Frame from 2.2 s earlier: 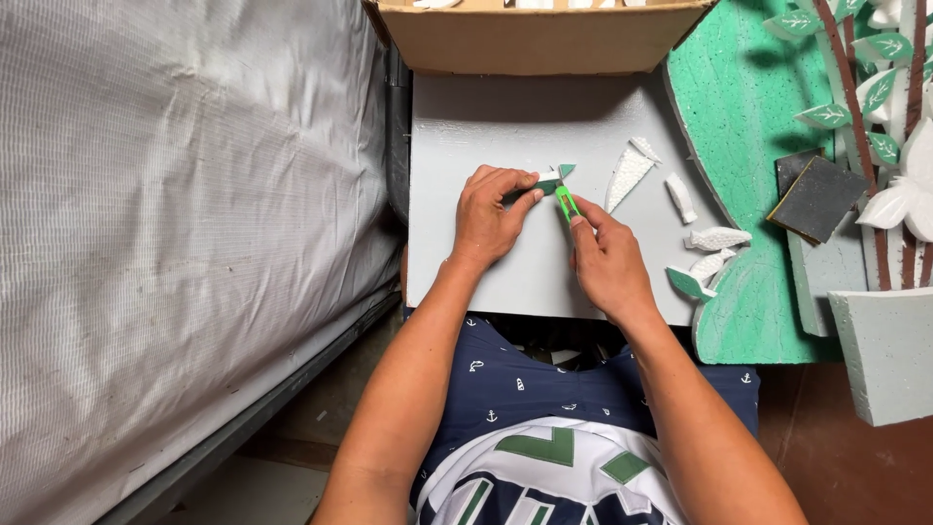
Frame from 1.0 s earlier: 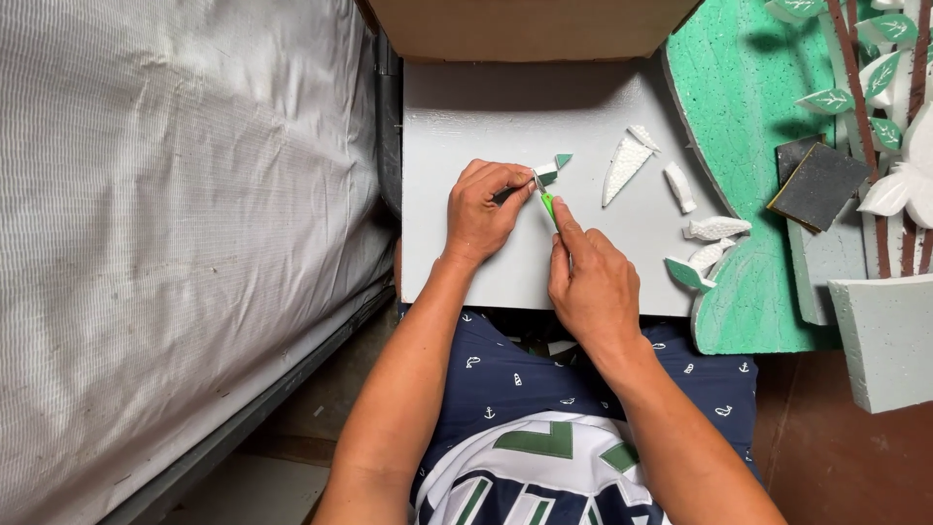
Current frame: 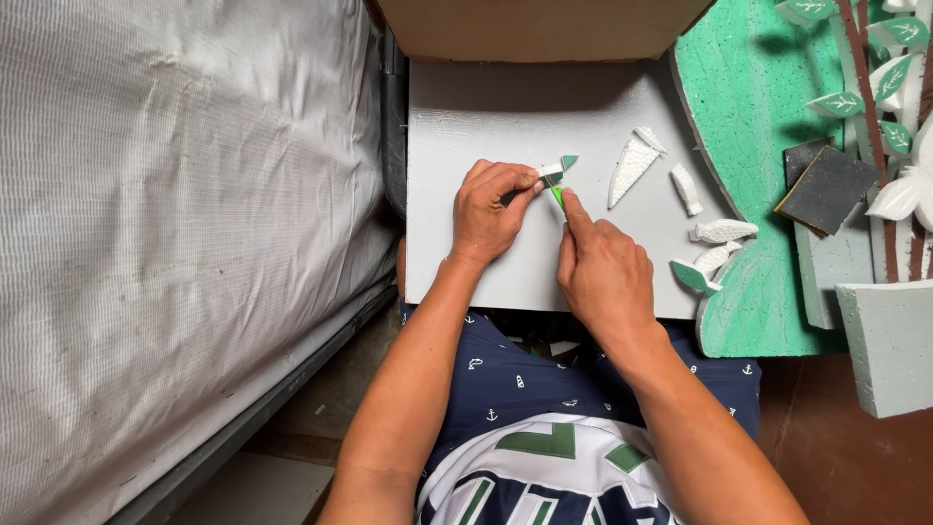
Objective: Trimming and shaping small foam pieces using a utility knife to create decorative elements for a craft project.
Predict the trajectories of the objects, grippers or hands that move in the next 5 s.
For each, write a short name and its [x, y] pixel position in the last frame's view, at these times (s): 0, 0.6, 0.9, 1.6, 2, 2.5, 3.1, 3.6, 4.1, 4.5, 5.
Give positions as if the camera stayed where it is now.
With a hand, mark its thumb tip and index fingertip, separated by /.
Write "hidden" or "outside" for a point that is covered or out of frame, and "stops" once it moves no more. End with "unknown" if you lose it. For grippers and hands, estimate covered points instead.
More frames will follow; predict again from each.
green utility knife: [558, 195] [559, 189] [562, 189] [575, 202] [565, 204] [557, 197] [558, 202] [555, 201] [542, 198] [543, 206] [534, 203]
left hand: [541, 183]/[532, 192] [541, 183]/[532, 189] [541, 183]/[532, 189] [541, 186]/[538, 183] [539, 185]/[536, 189] [538, 184]/[534, 189] [528, 189]/[529, 183] stops
right hand: [575, 228]/[565, 195] [575, 217]/[568, 189] [578, 219]/[571, 191] [588, 231]/[579, 195] [579, 229]/[569, 194] [570, 225]/[561, 189] [571, 231]/[563, 196] [566, 227]/[558, 194] [555, 232]/[547, 193] [558, 238]/[549, 201] [546, 233]/[538, 196]

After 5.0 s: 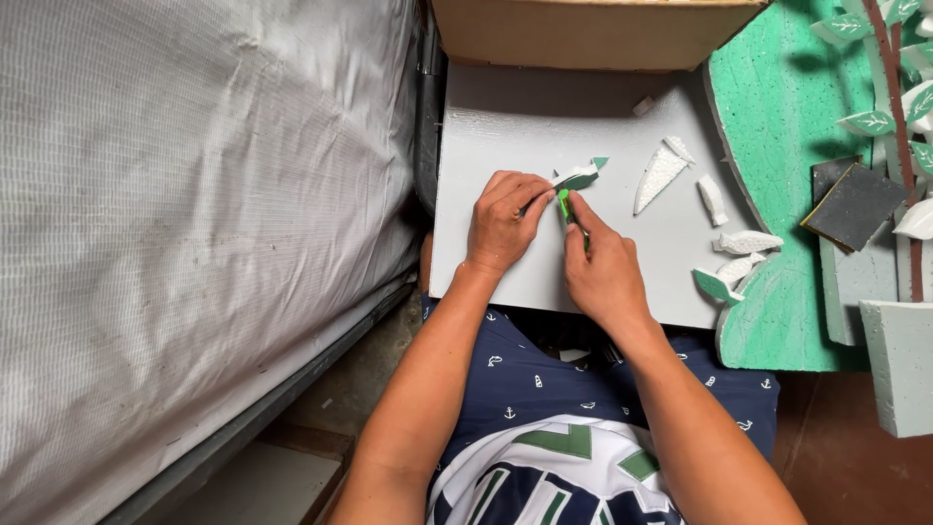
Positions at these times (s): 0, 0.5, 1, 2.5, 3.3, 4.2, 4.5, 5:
green utility knife: [564, 204] [564, 210] [563, 211] [563, 212] [604, 278] [612, 225] [578, 192] [570, 192]
dark green and white foam leaf: [574, 179] [572, 178] [574, 165] [560, 171] [539, 173] [553, 172] [556, 169] [557, 164]
left hand: [553, 190]/[553, 190] [546, 191]/[545, 189] [584, 176]/[575, 154] [565, 168]/[553, 154] [544, 172]/[543, 145] [557, 182]/[545, 149] [564, 178]/[546, 157] [567, 177]/[551, 158]
right hand: [576, 234]/[568, 198] [576, 244]/[569, 205] [577, 237]/[571, 202] [571, 251]/[568, 209] [611, 311]/[610, 266] [617, 257]/[614, 223] [585, 228]/[584, 185] [576, 229]/[576, 187]

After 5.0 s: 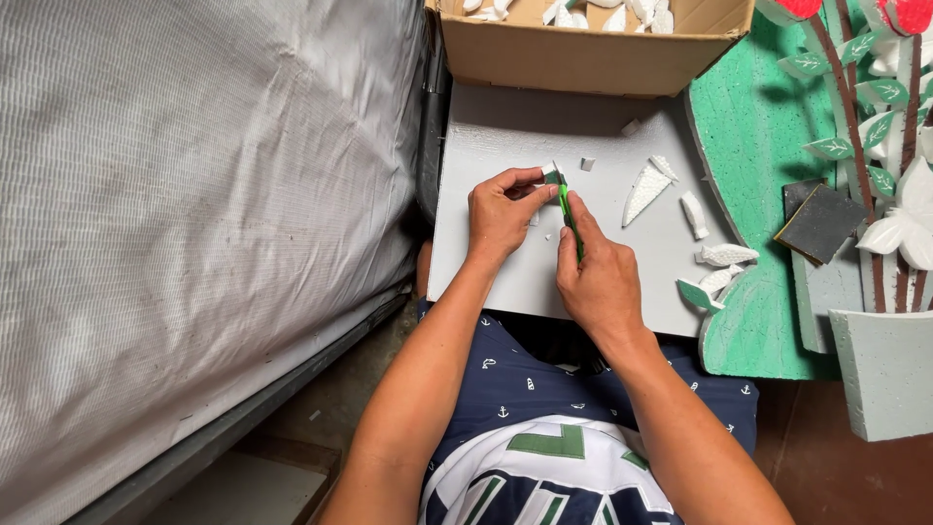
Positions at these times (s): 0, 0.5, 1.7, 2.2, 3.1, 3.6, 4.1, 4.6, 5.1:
green utility knife: [564, 201] [565, 200] [559, 191] [596, 201] [570, 209] [568, 215] [564, 209] [565, 211] [559, 204]
right hand: [569, 236]/[569, 197] [570, 236]/[569, 197] [573, 225]/[568, 196] [607, 229]/[603, 195] [578, 217]/[568, 196] [576, 223]/[567, 201] [571, 215]/[564, 194] [572, 220]/[564, 198] [568, 213]/[557, 191]

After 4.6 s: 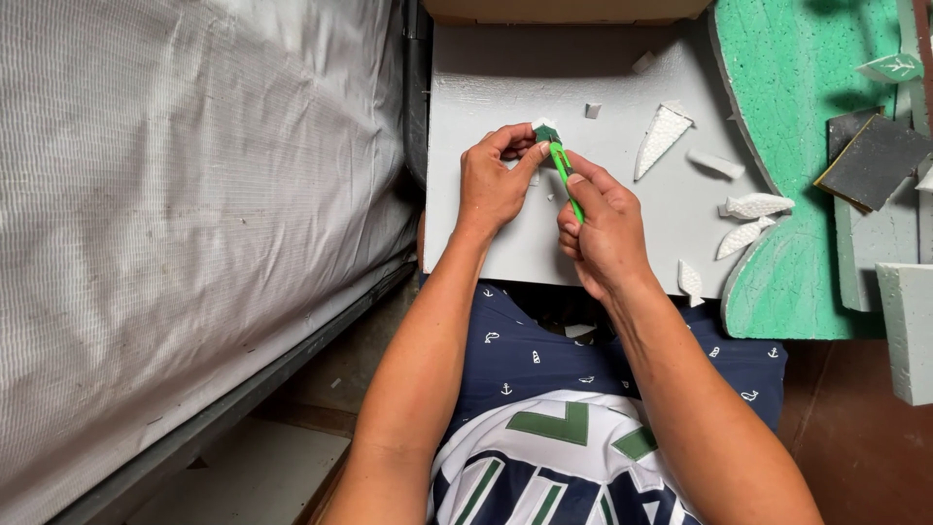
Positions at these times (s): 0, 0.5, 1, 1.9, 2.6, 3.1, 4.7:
green utility knife: [563, 169] [556, 161] [557, 163] [638, 207] [672, 211] [673, 195] hidden
dark green and white foam leaf: [545, 134] [544, 132] [545, 133] [547, 142] [523, 144] [526, 152] [549, 92]
bunch of white foam leaves: [751, 214] [751, 214] [751, 214] [751, 214] [751, 214] [746, 191] hidden
left hand: [550, 145]/[538, 132] [549, 144]/[540, 132] [548, 147]/[538, 133] [547, 146]/[534, 123] [516, 141]/[518, 109] [515, 148]/[529, 132] [541, 91]/[537, 64]
right hand: [571, 179]/[563, 153] [565, 171]/[553, 146] [567, 171]/[556, 148] [644, 239]/[645, 202] [668, 225]/[686, 230] [677, 194]/[688, 159] unknown

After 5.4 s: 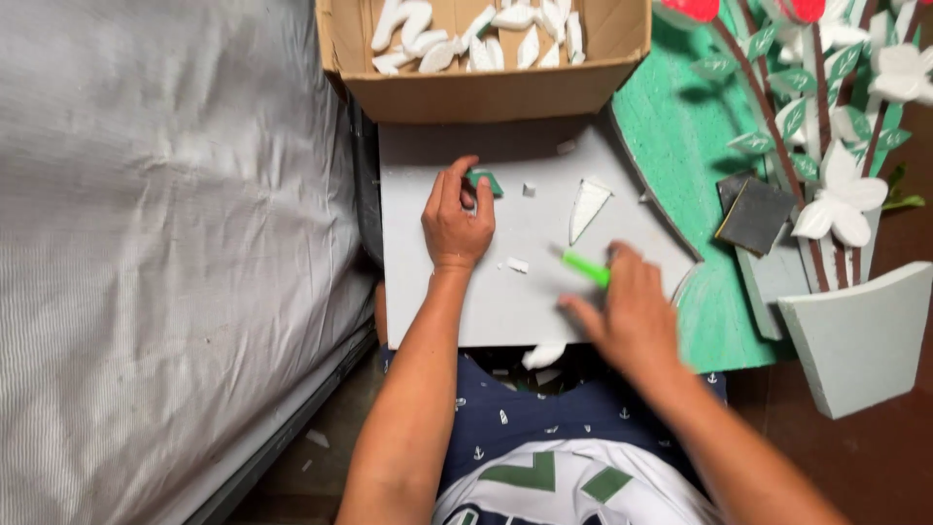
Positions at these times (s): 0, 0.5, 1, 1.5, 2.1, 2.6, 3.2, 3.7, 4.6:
green utility knife: [586, 268] [640, 247] [591, 210] [567, 220] [578, 138] [593, 207] [551, 222] [541, 222] [537, 220]
dark green and white foam leaf: [485, 181] [487, 178] [504, 181] [512, 184] [503, 181] [506, 184] [517, 200] stops
left hand: [481, 179]/[475, 163] [483, 179]/[477, 160] [503, 185]/[487, 165] [505, 191]/[488, 178] [504, 189]/[486, 177] [503, 191]/[487, 178] [513, 197]/[500, 188] [520, 198]/[508, 185] [519, 198]/[509, 184]
right hand: [570, 297]/[607, 264] [610, 253]/[642, 252] [575, 233]/[598, 215] [538, 240]/[583, 230] [548, 146]/[589, 138] [582, 222]/[601, 226] [560, 245]/[551, 229] [551, 245]/[545, 225] [548, 241]/[547, 225]

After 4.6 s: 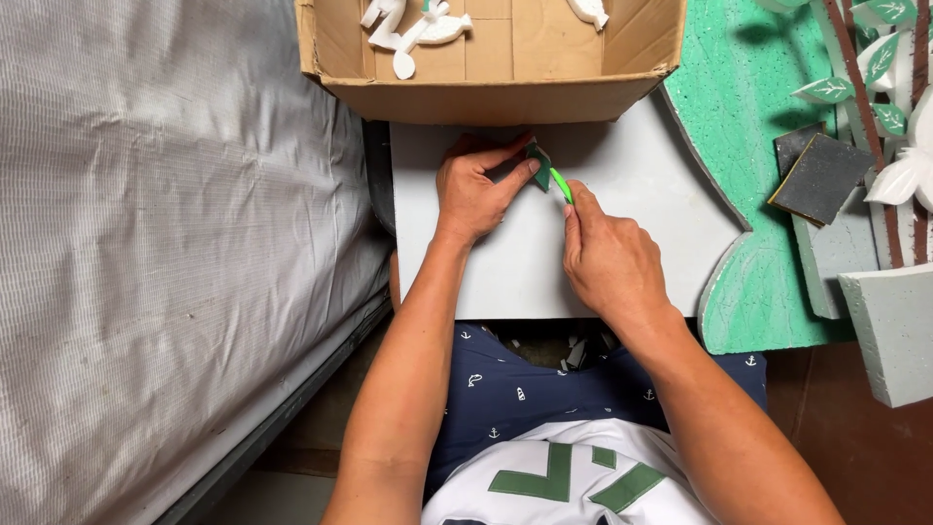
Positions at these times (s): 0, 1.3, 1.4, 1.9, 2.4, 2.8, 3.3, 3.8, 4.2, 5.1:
green utility knife: [561, 184] [591, 216] [576, 220] [567, 224] [563, 223] [563, 219] [562, 212] [560, 210] [566, 220] [560, 220]
dark green and white foam leaf: [538, 166] [539, 195] [538, 197] [542, 199] [542, 200] [541, 197] stops
left hand: [541, 159]/[529, 143] [535, 197]/[526, 169] [535, 199]/[526, 170] stops
right hand: [573, 209]/[572, 189] [606, 246]/[594, 213] [589, 248]/[581, 214] [581, 257]/[575, 223] [576, 254]/[572, 223] [576, 249]/[573, 222] [576, 240]/[572, 217] [576, 240]/[571, 216] [580, 245]/[571, 223] [571, 243]/[559, 227]

